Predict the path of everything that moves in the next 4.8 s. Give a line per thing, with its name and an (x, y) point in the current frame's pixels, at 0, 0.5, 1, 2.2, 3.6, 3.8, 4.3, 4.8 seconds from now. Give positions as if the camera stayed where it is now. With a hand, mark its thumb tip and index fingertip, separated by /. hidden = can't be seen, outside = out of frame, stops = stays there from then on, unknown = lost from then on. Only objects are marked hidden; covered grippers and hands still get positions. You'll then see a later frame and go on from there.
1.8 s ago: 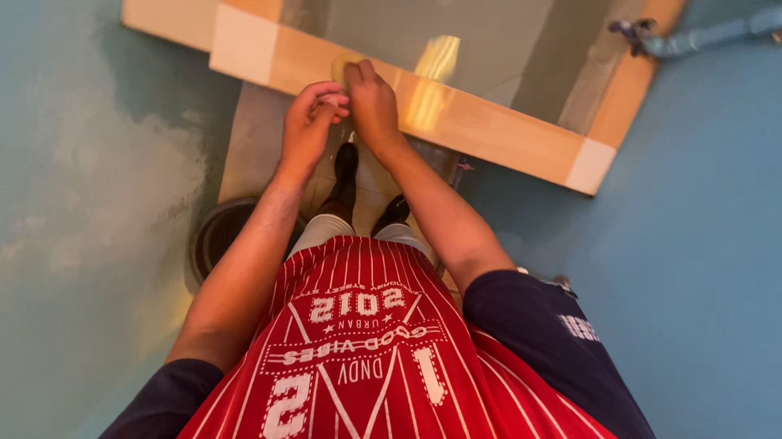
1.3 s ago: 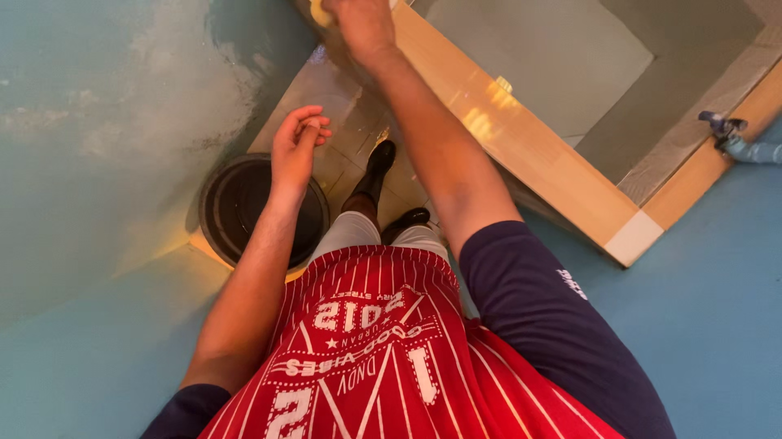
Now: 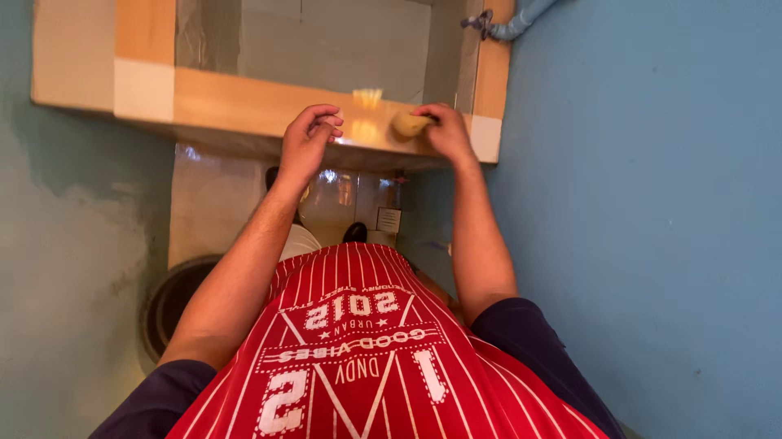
yellow sponge: (411, 123) (328, 12) outside outside outside outside outside outside
left hand: (330, 121)/(335, 109) (270, 3)/outside outside outside outside outside outside outside
right hand: (432, 126)/(417, 112) (339, 18)/outside outside outside outside outside outside outside

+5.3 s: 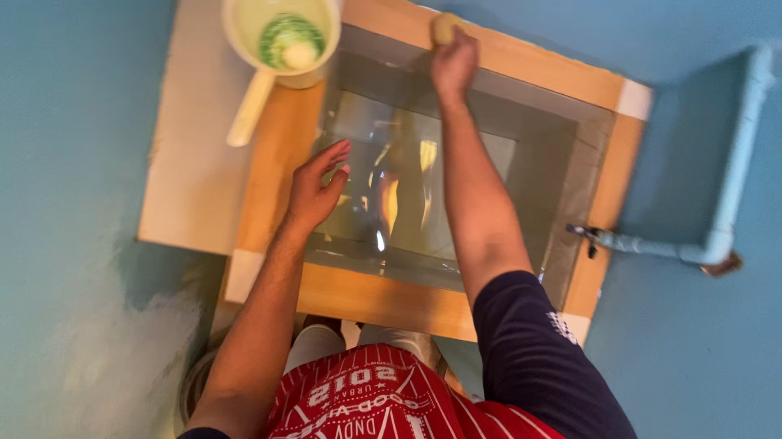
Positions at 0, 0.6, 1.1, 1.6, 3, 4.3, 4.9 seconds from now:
yellow sponge: (445, 28) (241, 156) (275, 264) (305, 360) (368, 334) (439, 400) (524, 342)
left hand: (346, 168)/(345, 140) (216, 227)/(210, 203) (205, 280)/(201, 256) (246, 343)/(248, 319) (249, 404)/(252, 383) (344, 419)/(352, 400) (406, 428)/(415, 410)
right hand: (448, 45)/(457, 25) (261, 173)/(242, 154) (237, 295)/(215, 293) (320, 358)/(317, 364) (368, 347)/(378, 333) (454, 394)/(444, 396) (542, 351)/(543, 339)

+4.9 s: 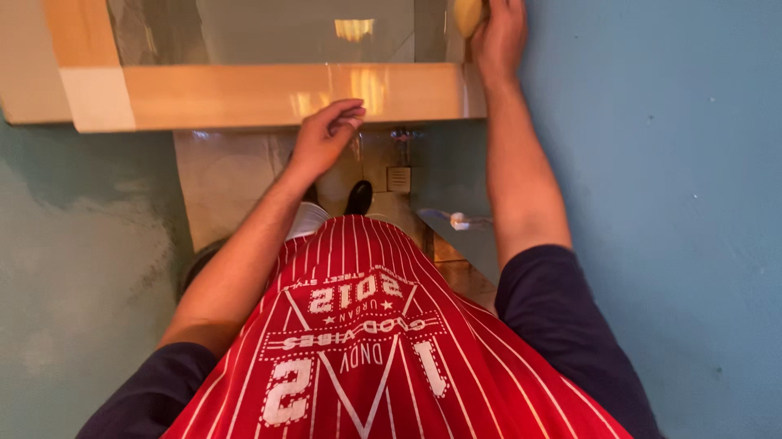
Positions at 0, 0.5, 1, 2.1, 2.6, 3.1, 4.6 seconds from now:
yellow sponge: (468, 15) (480, 53) (481, 98) (39, 157) (235, 148) (475, 134) hidden
left hand: (354, 123)/(358, 103) (348, 118)/(354, 96) (330, 156)/(334, 135) (96, 184)/(89, 161) (215, 180)/(213, 159) (328, 180)/(332, 160) (294, 213)/(292, 191)
right hand: (490, 21)/outside (499, 54)/(493, 40) (475, 108)/(488, 98) (124, 143)/(114, 138) (294, 132)/(275, 118) (485, 138)/(495, 108) (352, 182)/(359, 195)

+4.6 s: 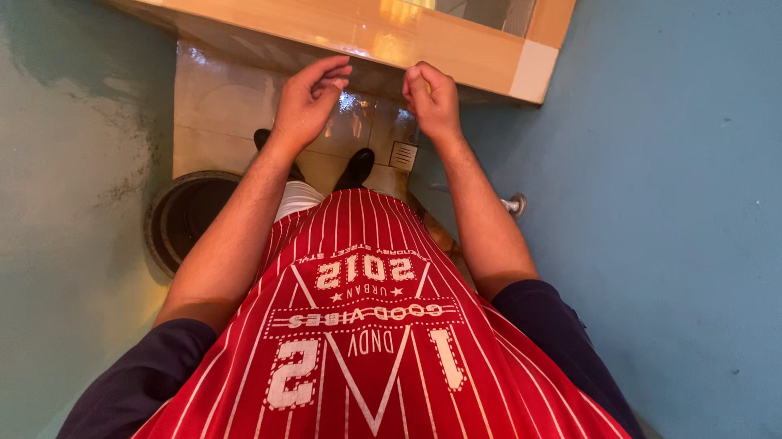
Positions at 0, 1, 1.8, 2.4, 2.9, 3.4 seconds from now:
yellow sponge: hidden (470, 88) (543, 43) (582, 83) stops
left hand: (339, 84)/(345, 59) (365, 80)/(375, 56) (411, 66)/(423, 45) (404, 74)/(413, 51) (342, 111)/(344, 84) (289, 182)/(285, 157)
right hand: (410, 71)/(409, 90) (447, 90)/(474, 61) (519, 61)/(545, 36) (492, 76)/(510, 54) (405, 94)/(403, 69) (354, 124)/(345, 106)

